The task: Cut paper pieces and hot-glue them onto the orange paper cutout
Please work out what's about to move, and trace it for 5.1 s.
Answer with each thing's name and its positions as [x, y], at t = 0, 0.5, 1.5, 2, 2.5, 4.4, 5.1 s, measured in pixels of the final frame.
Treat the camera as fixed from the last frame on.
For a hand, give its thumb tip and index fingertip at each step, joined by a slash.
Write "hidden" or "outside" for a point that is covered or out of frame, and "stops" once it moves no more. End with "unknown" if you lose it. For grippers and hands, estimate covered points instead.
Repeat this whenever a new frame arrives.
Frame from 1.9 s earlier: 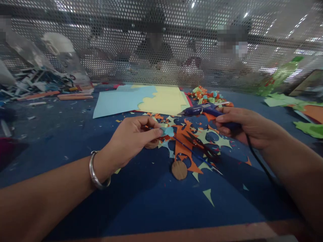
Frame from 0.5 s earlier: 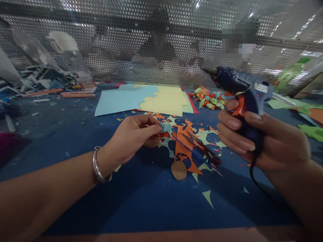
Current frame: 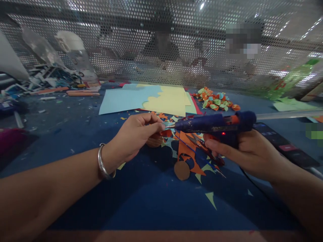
dark blue hot glue gun: [222, 126] [220, 125] [216, 128] [216, 129] [217, 128] hidden [217, 121]
small blue and orange layered paper piece: [166, 130] [167, 130] [167, 131] [167, 131] [167, 131] [170, 131] [177, 135]
left hand: [166, 127]/[161, 128] [168, 124]/[162, 130] [166, 126]/[163, 131] [166, 125]/[162, 131] [166, 125]/[162, 132] [169, 128]/[164, 133] [173, 135]/[169, 136]
right hand: [206, 141]/[207, 147] [206, 138]/[204, 141] [205, 140]/[217, 152] [207, 139]/[216, 150] [207, 139]/[209, 148] unknown

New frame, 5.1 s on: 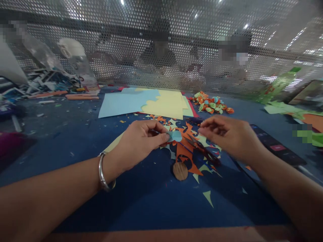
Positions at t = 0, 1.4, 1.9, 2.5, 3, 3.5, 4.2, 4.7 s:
small blue and orange layered paper piece: [175, 136] [184, 146] [185, 151] [185, 156] [184, 159] [183, 154] [182, 151] [186, 159]
left hand: [171, 136]/[168, 137] [177, 148]/[181, 148] [175, 151]/[183, 153] [177, 156]/[184, 159] [179, 157]/[184, 162] [175, 153]/[179, 156] [175, 152]/[179, 147] [177, 157]/[188, 161]
right hand: [199, 130]/[203, 129] [191, 150]/[189, 150] [193, 150]/[188, 144] [189, 155]/[186, 152] [189, 160]/[186, 155] [192, 149]/[189, 148] [190, 153]/[188, 149] [189, 153]/[189, 155]

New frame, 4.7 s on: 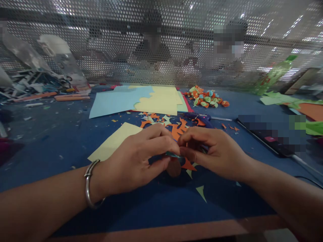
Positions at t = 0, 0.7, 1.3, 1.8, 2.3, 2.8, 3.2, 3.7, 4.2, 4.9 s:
small blue and orange layered paper piece: [176, 156] [180, 159] [179, 156] [179, 155] [179, 157] [177, 155] [177, 154] [176, 154] [175, 151] [175, 147]
left hand: [166, 154]/[177, 158] [164, 154]/[177, 163] [163, 153]/[176, 159] [164, 151]/[175, 158] [172, 154]/[173, 155] [174, 156]/[169, 155] [172, 153]/[166, 151] [168, 151]/[166, 152] [171, 149]/[166, 140] [170, 143]/[165, 130]
right hand: [179, 150]/[179, 152] [178, 153]/[178, 153] [178, 150]/[177, 151] [179, 150]/[179, 153] [180, 150]/[180, 154] [180, 151]/[180, 154] [180, 150]/[180, 154] [180, 149]/[179, 153] [180, 148]/[179, 153] [185, 144]/[184, 150]

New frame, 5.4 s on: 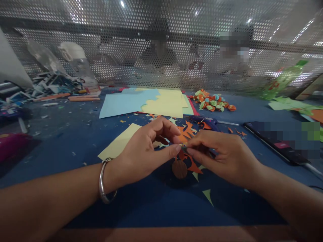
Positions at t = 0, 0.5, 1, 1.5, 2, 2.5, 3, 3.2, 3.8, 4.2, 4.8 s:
small blue and orange layered paper piece: [183, 150] [181, 152] [205, 121] [227, 107] hidden hidden hidden hidden hidden hidden hidden
small scissors with dark red handles: hidden hidden [200, 150] [200, 150] [200, 150] [200, 150] [199, 147] [199, 147] [200, 144] [202, 142] [205, 131]
jagged orange paper sheet: [185, 136] [185, 136] [185, 136] [185, 136] [185, 136] [185, 136] [185, 136] [185, 136] [184, 146] [186, 141] [160, 109]
larger brown cardboard disc: [154, 142] [154, 142] [154, 142] [154, 142] [154, 142] [152, 142] [158, 152] [158, 151] [158, 155] stops
left hand: [183, 147]/[178, 138] [177, 136]/[170, 133] [173, 141]/[171, 138] [168, 137]/[167, 134] [157, 133]/[160, 135] [158, 149]/[157, 137] [164, 157]/[159, 148] [170, 152]/[163, 148] [183, 133]/[178, 129] [179, 127]/[179, 128] [160, 102]/[150, 92]
right hand: [190, 149]/[188, 154] [190, 150]/[187, 154] [211, 121]/[210, 122] [227, 106]/[226, 107] [216, 114]/[218, 118] [195, 157]/[197, 160] [196, 156]/[203, 159] [201, 156]/[207, 158] [204, 149]/[211, 152] [207, 149]/[212, 152] [206, 138]/[206, 128]

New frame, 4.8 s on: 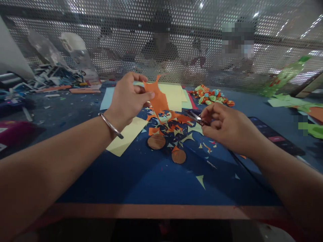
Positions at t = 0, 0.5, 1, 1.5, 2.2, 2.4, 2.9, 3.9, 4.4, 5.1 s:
small scissors with dark red handles: [200, 120] [186, 148] [183, 150] [181, 148] [195, 120] [194, 120] [193, 120] [193, 121] [190, 113] [186, 116]
jagged orange paper sheet: [158, 99] [154, 105] [159, 110] [161, 113] [174, 128] [173, 127] [171, 122] [171, 121] [156, 106] [164, 116]
small brown cardboard disc: [179, 157] [179, 157] [176, 157] [179, 151] [184, 129] [183, 130] [181, 131] [180, 130] [166, 110] [176, 118]
left hand: [159, 92]/[149, 83] [150, 99]/[146, 99] [156, 104]/[152, 104] [159, 107]/[154, 107] [174, 118]/[171, 117] [175, 117]/[173, 117] [184, 131]/[175, 115] [187, 130]/[186, 126] [172, 110]/[169, 108] [181, 119]/[179, 115]
right hand: [202, 128]/[203, 119] [183, 162]/[188, 154] [178, 164]/[187, 156] [184, 155]/[191, 157] [189, 127]/[192, 131] [189, 126]/[192, 132] [187, 127]/[192, 134] [184, 125]/[190, 128] [189, 118]/[192, 124] [187, 118]/[191, 132]

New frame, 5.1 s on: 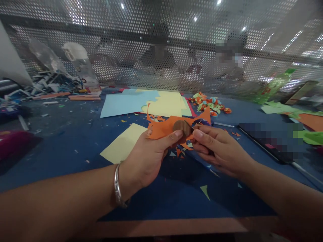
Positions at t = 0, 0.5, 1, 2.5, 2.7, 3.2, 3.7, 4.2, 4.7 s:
jagged orange paper sheet: [168, 127] [168, 128] [166, 125] [177, 112] [179, 114] [179, 114] [180, 115] [185, 116] [188, 117]
left hand: [186, 130]/[183, 126] [187, 130]/[186, 123] [186, 130]/[180, 130] [185, 132]/[183, 132] [183, 132]/[180, 134] [184, 133]/[181, 135] [188, 134]/[186, 133] [184, 135]/[181, 136] [186, 136]/[182, 137]
right hand: [191, 130]/[195, 142] [191, 128]/[196, 142] [192, 130]/[198, 144] [192, 135]/[202, 149] [191, 135]/[202, 150] [191, 135]/[201, 149] [193, 135]/[201, 149] [193, 136]/[203, 151] [192, 136]/[203, 151]

